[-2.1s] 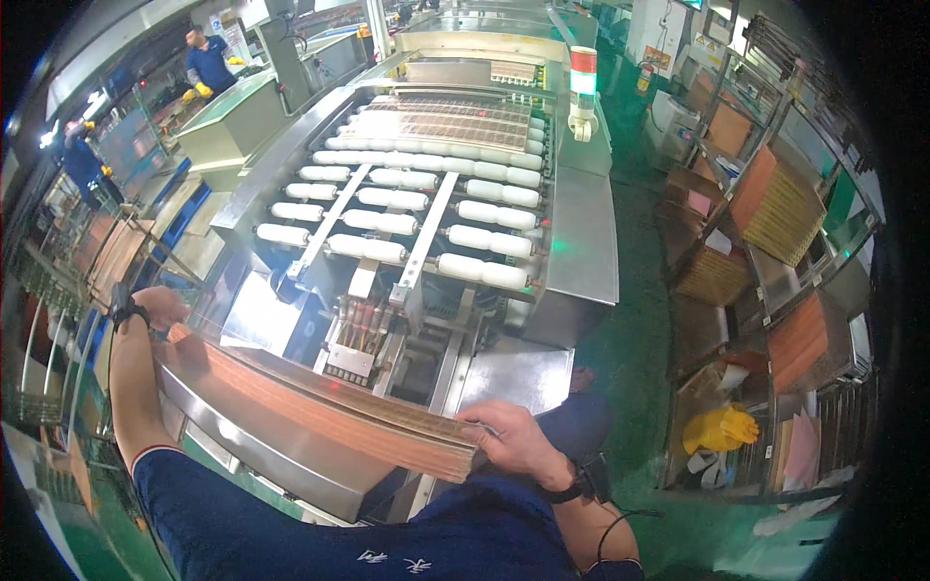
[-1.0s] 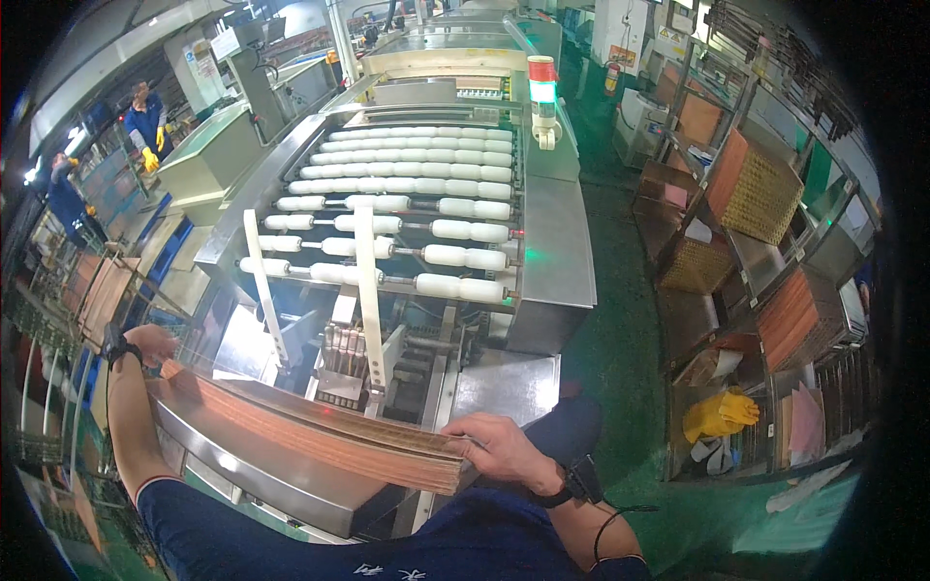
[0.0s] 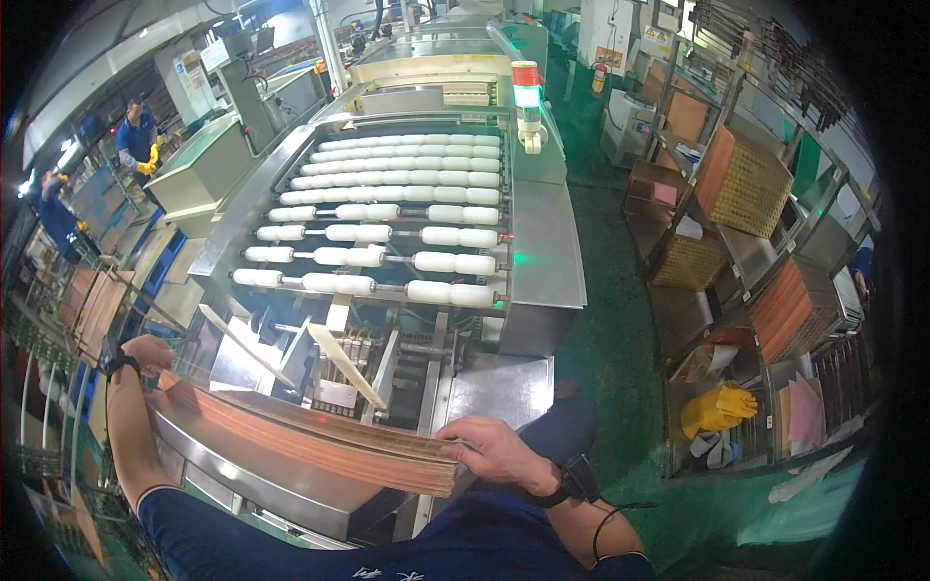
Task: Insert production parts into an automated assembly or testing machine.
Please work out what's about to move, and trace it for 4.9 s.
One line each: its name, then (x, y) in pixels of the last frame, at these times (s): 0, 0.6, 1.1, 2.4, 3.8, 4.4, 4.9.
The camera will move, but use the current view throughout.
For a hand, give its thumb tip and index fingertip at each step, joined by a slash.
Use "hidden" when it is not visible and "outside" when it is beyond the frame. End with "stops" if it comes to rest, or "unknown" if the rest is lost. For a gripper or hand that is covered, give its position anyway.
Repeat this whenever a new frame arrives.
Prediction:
right hand: (443, 449)/(440, 438) (443, 453)/(440, 438) (449, 443)/(448, 426) (459, 432)/(460, 410) (449, 438)/(447, 430) (450, 444)/(444, 435) (451, 434)/(447, 429)

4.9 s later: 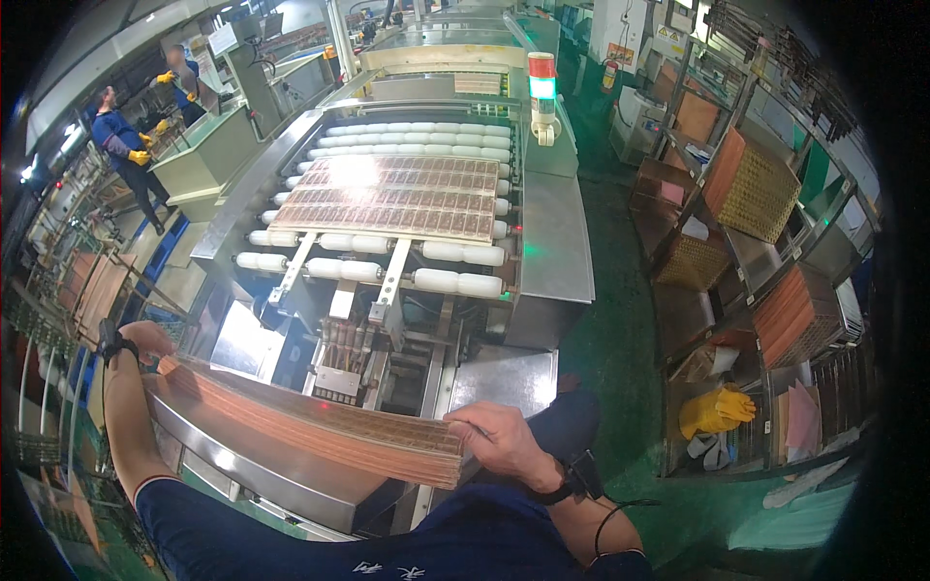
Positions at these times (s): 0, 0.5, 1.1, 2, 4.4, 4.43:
stack of copper circuit panels: (305, 421) (306, 420) (307, 420) (304, 424) (282, 434) (282, 434)
left hand: (173, 353)/(172, 348) (177, 343)/(170, 349) (178, 344)/(171, 353) (175, 344)/(169, 352) (162, 336)/(159, 343) (161, 338)/(158, 344)
right hand: (454, 426)/(450, 421) (454, 433)/(446, 422) (455, 436)/(431, 416) (494, 434)/(486, 422) (511, 494)/(496, 489) (504, 477)/(491, 471)

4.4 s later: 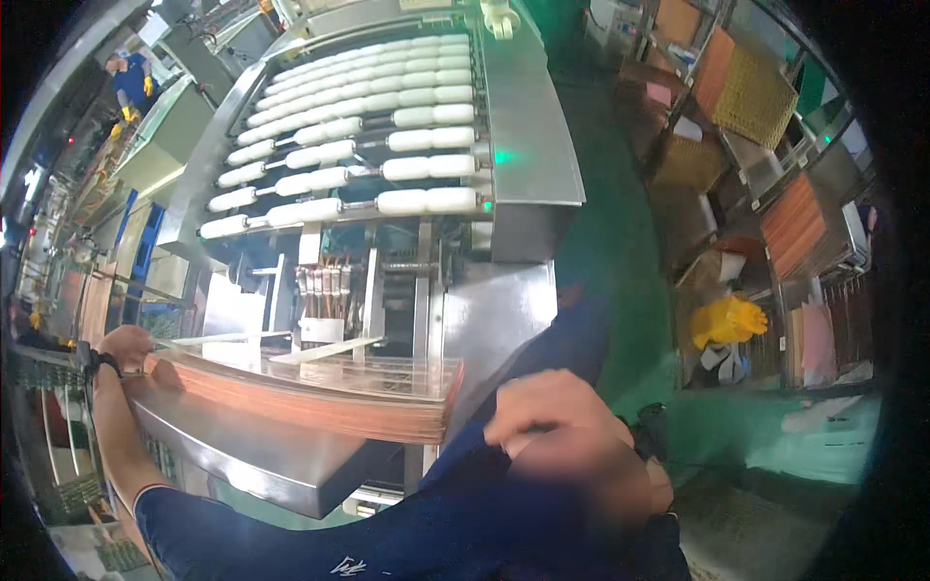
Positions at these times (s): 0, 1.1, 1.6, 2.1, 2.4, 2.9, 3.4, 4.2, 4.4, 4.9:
stack of copper circuit panels: (291, 399) (291, 388) (296, 386) (296, 390) (295, 406) (287, 435) (274, 476) (288, 569) (295, 574) (298, 559)
left hand: (150, 340)/(149, 346) (151, 329)/(153, 331) (153, 330)/(154, 330) (151, 344)/(147, 344) (156, 364)/(149, 361) (149, 383)/(144, 386) (144, 400)/(142, 405) (148, 476)/(146, 481) (159, 489)/(157, 502) (163, 479)/(164, 488)
right hand: (515, 458)/(499, 450) (478, 370)/(476, 379) (473, 364)/(470, 372) (452, 385)/(446, 378) (449, 385)/(446, 380) (444, 412)/(450, 404) (444, 493)/(439, 464) outside outside outside

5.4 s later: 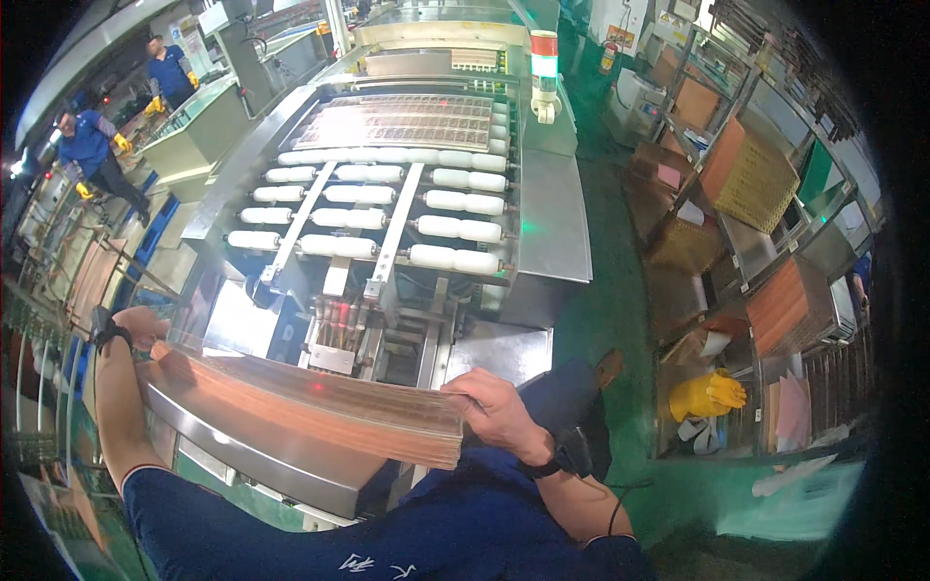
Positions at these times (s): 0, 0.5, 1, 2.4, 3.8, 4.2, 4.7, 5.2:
left hand: (165, 324)/(158, 339) (162, 327)/(158, 338) (168, 322)/(164, 334) (160, 337)/(156, 336) (158, 329)/(155, 327) (159, 301)/(161, 318) (163, 313)/(154, 329) (161, 318)/(153, 334)
right hand: (450, 401)/(446, 392) (447, 394)/(441, 386) (450, 398)/(444, 387) (445, 400)/(440, 388) (448, 403)/(441, 382) (453, 401)/(448, 377) (459, 393)/(456, 373) (452, 407)/(440, 392)

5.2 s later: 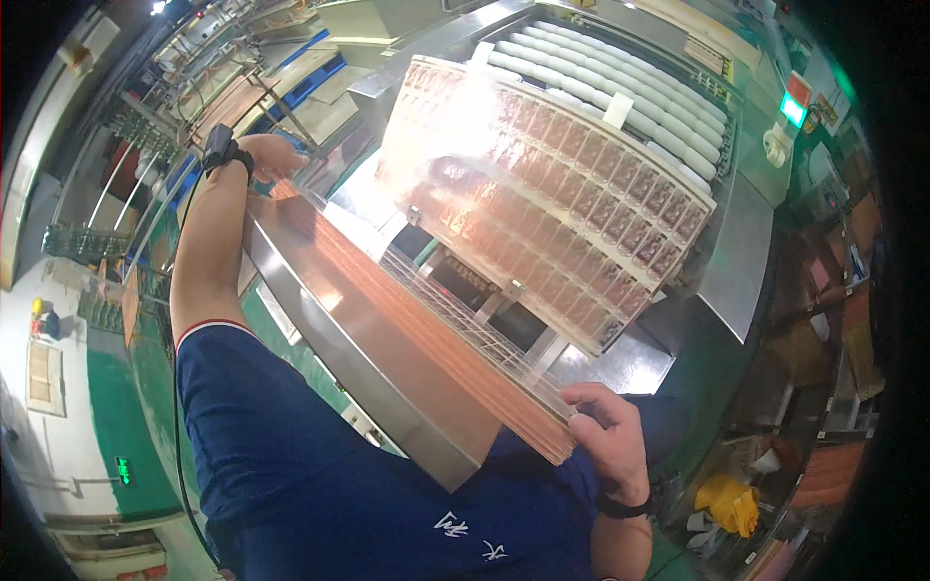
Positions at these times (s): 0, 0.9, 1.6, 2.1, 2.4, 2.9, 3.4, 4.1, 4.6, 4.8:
stack of copper circuit panels: (421, 317) (370, 363) (304, 414) (262, 451) (247, 464) (248, 461) (250, 458) (263, 444) (255, 444) (253, 443)
left hand: (307, 160)/(292, 171) (269, 198)/(264, 200) (222, 236)/(223, 231) (190, 284)/(190, 282) (180, 302)/(176, 306) (182, 306)/(174, 309) (183, 304)/(179, 304) (192, 289)/(183, 285) (204, 287)/(195, 295) (204, 287)/(194, 295)
right hand: (570, 422)/(568, 397) (519, 479)/(538, 456) (427, 536)/(432, 527) (353, 563)/(356, 556) (325, 570)/(330, 563) (321, 566)/(326, 560) (323, 566)/(327, 558) (323, 563)/(326, 553) (313, 553)/(320, 544) (309, 554)/(317, 546)

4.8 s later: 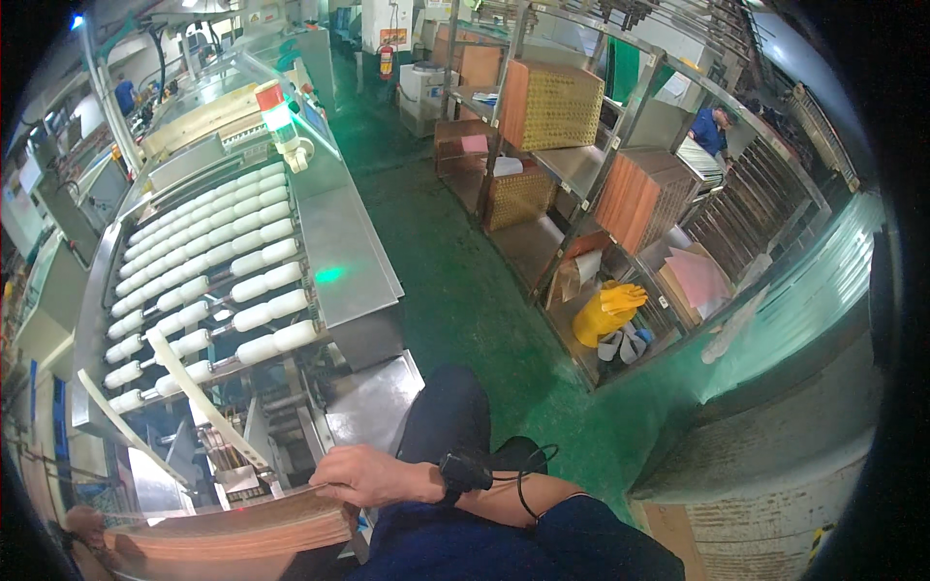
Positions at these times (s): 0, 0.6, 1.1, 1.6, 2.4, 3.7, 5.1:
stack of copper circuit panels: (230, 536) (231, 540) (236, 533) (231, 542) (231, 534) (234, 551) outside
left hand: (109, 498)/(108, 510) (102, 521)/(103, 532) (108, 522)/(106, 528) (105, 530)/(104, 524) (99, 512)/(98, 517) (95, 521)/(99, 532) unknown
right hand: (323, 497)/(317, 486) (331, 493)/(324, 484) (335, 492)/(326, 482) (336, 491)/(325, 482) (346, 483)/(329, 470) (353, 493)/(338, 484) outside

